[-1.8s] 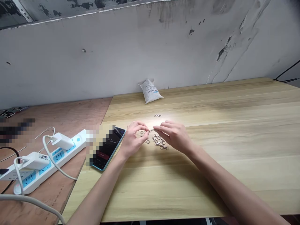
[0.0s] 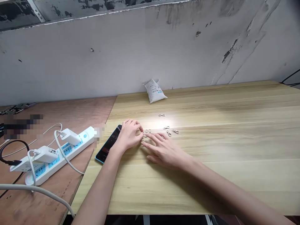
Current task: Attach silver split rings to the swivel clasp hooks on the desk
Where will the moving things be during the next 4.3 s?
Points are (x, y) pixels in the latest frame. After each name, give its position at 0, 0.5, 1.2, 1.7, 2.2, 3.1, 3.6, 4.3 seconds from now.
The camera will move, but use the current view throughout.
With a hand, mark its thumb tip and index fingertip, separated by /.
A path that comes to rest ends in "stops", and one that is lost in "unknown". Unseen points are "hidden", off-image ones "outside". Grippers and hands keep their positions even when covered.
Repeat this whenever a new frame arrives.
silver swivel clasp hook: (162, 116) (162, 116) (162, 116) (162, 116) (161, 116) (170, 119) (174, 121) (171, 122)
pile of silver swivel clasps: (168, 135) (169, 135) hidden hidden (176, 139) stops
left hand: (141, 132)/(142, 134) (148, 138)/(147, 133) (154, 133)/(155, 126) (155, 133)/(156, 126) (153, 131)/(155, 126) (160, 135)/(157, 124) (163, 128)/(160, 122) (161, 129)/(161, 121)
right hand: (147, 156)/(142, 144) (159, 158)/(153, 142) (158, 139)/(157, 126) (162, 141)/(157, 131) (163, 118)/(163, 117) (171, 119)/(173, 121) (174, 120)/(176, 125) (171, 122)/(171, 125)

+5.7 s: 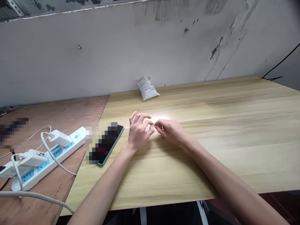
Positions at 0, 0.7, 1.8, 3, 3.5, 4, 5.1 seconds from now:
left hand: (152, 124)/(153, 126) (149, 126)/(150, 126) (152, 130)/(153, 120) (148, 127)/(149, 128) (147, 125)/(147, 128) (146, 125)/(149, 126) (147, 123)/(148, 122)
right hand: (157, 127)/(156, 129) (157, 128)/(153, 130) (154, 129)/(154, 119) (160, 122)/(158, 115) (163, 127)/(161, 127) (163, 124)/(163, 127) (161, 122)/(161, 123)

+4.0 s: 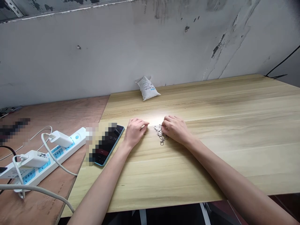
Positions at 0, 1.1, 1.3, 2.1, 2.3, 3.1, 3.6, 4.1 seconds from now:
silver swivel clasp hook: hidden (162, 121) (159, 122) (155, 124) stops
left hand: (147, 125)/(149, 125) (148, 123)/(149, 122) (148, 124)/(149, 125) (149, 125)/(150, 125) (149, 125)/(149, 126) (151, 125)/(152, 125) (153, 126)/(154, 126) (155, 127)/(155, 127)
right hand: (164, 124)/(164, 127) (162, 122)/(161, 123) (160, 124)/(160, 125) (159, 125)/(157, 125) (159, 125)/(157, 126) (157, 124)/(158, 128) (159, 124)/(157, 124) (156, 129)/(153, 132)

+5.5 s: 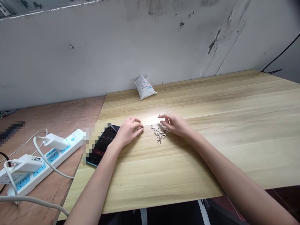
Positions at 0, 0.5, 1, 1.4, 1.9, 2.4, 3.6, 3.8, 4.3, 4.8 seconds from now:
left hand: (143, 129)/(143, 129) (141, 127)/(142, 127) (140, 126)/(141, 128) (140, 124)/(141, 126) (143, 128)/(145, 129) (141, 123)/(146, 123) (142, 122)/(146, 121) (142, 122)/(145, 122) (141, 122)/(145, 122) (145, 124)/(146, 122)
right hand: (161, 122)/(158, 119) (157, 128)/(156, 129) (156, 125)/(158, 128) (157, 125)/(157, 128) (157, 126)/(157, 128) (156, 124)/(158, 127) (160, 128)/(159, 129) stops

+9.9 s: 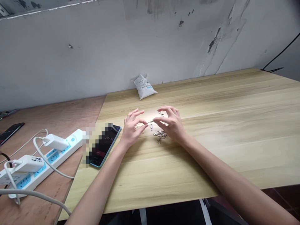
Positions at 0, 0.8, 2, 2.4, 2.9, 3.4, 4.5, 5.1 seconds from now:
silver swivel clasp hook: (151, 122) (151, 122) (152, 123) (152, 123) (152, 123) (152, 123) (163, 112) (163, 112)
left hand: (148, 125)/(147, 125) (148, 125)/(147, 126) (152, 127)/(151, 128) (152, 129)/(152, 127) (152, 129)/(153, 126) (152, 129)/(152, 125) (140, 127)/(138, 129) (144, 126)/(147, 126)
right hand: (155, 120)/(153, 121) (155, 121)/(153, 122) (153, 123)/(151, 123) (155, 122)/(153, 123) (154, 123)/(152, 124) (154, 123)/(152, 123) (154, 127)/(154, 127) (158, 125)/(161, 131)

